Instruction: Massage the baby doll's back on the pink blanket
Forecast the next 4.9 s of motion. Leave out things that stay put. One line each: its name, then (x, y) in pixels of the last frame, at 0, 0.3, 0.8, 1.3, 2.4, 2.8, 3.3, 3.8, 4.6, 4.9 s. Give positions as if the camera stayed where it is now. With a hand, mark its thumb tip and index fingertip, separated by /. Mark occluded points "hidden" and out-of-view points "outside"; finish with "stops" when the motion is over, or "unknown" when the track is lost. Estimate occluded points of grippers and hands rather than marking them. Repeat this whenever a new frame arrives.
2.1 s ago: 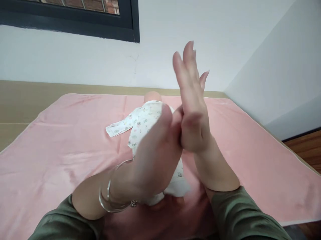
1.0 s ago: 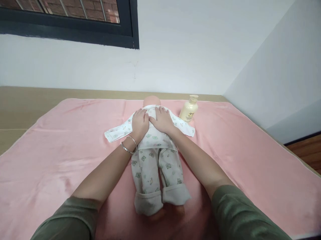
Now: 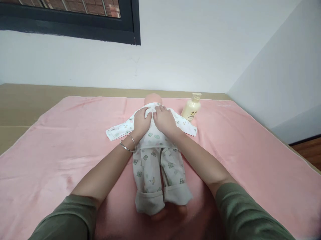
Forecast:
left hand: (150, 112)/(150, 108) (151, 112)/(151, 109) (149, 113)/(151, 109) (148, 113)/(152, 111) (151, 114)/(152, 110) (151, 111)/(150, 111) (151, 113)/(154, 113) (156, 119)/(157, 118) (150, 112)/(151, 110) (150, 112)/(151, 110)
right hand: (155, 112)/(155, 107) (155, 112)/(151, 105) (154, 113)/(150, 106) (153, 115)/(148, 107) (158, 109)/(160, 104) (158, 118)/(159, 113) (157, 116)/(159, 111) (160, 109)/(160, 109) (161, 110)/(159, 111) (158, 111)/(159, 109)

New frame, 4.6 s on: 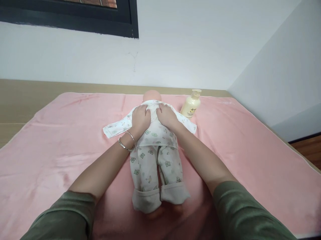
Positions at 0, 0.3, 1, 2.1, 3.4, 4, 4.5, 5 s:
left hand: (148, 109)/(150, 107) (148, 109)/(149, 107) (154, 114)/(155, 110) (147, 107)/(150, 111) stops
right hand: (159, 107)/(157, 108) (156, 108)/(157, 106) (155, 107)/(158, 103) (153, 116)/(156, 107) (154, 110)/(156, 102) (154, 110)/(157, 101) (154, 113)/(153, 105) (153, 114)/(155, 108)

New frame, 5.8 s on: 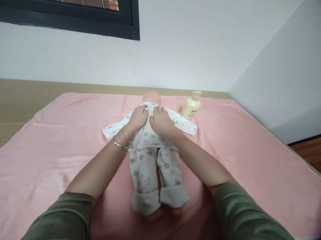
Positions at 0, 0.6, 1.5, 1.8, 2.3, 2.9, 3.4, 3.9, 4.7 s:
left hand: (145, 109)/(150, 110) (149, 111)/(151, 112) (143, 111)/(148, 106) (144, 111)/(148, 106) (145, 112)/(149, 106) (146, 112)/(150, 107) (161, 95)/(160, 97) unknown
right hand: (151, 115)/(154, 107) (153, 113)/(155, 108) (156, 108)/(153, 97) (155, 109)/(153, 99) (154, 109)/(153, 100) (153, 115)/(152, 106) (174, 116)/(167, 99) (191, 88)/(188, 87) (186, 90)/(188, 87)

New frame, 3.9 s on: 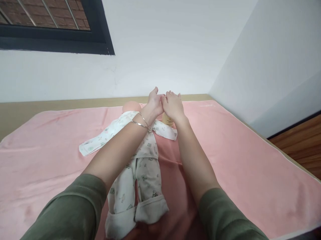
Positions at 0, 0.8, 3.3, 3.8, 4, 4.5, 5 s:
right hand: (163, 95)/(163, 94) (159, 97)/(163, 94) (44, 159)/(30, 104) unknown

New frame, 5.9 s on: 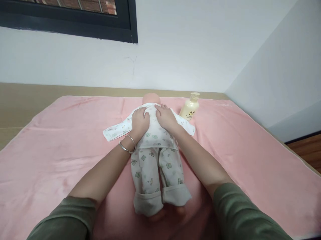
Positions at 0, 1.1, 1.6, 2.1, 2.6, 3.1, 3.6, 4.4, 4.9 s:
left hand: (146, 112)/(149, 108) (153, 116)/(152, 108) (149, 110)/(147, 109) (153, 113)/(147, 111) (152, 115)/(147, 115) (151, 111)/(147, 106) (148, 108)/(148, 111) (149, 108)/(149, 111) (149, 110)/(149, 108)
right hand: (157, 110)/(155, 105) (155, 110)/(159, 105) (154, 114)/(156, 110) (155, 112)/(159, 107) (155, 109)/(157, 104) (154, 114)/(156, 108) (153, 117)/(154, 110) (152, 117)/(155, 110) (155, 108)/(158, 107)

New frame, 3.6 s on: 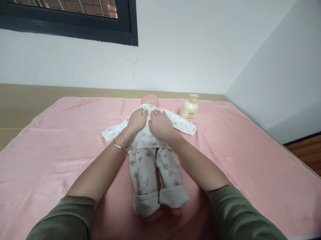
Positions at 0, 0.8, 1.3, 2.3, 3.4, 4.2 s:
left hand: (147, 109)/(147, 112) (147, 109)/(148, 112) (148, 111)/(148, 109) (148, 113)/(146, 110) (155, 118)/(150, 113) (147, 110)/(149, 114)
right hand: (151, 118)/(152, 111) (151, 118)/(154, 111) (154, 110)/(157, 108) (155, 112)/(156, 107) (155, 110)/(158, 108) (151, 117)/(154, 111)

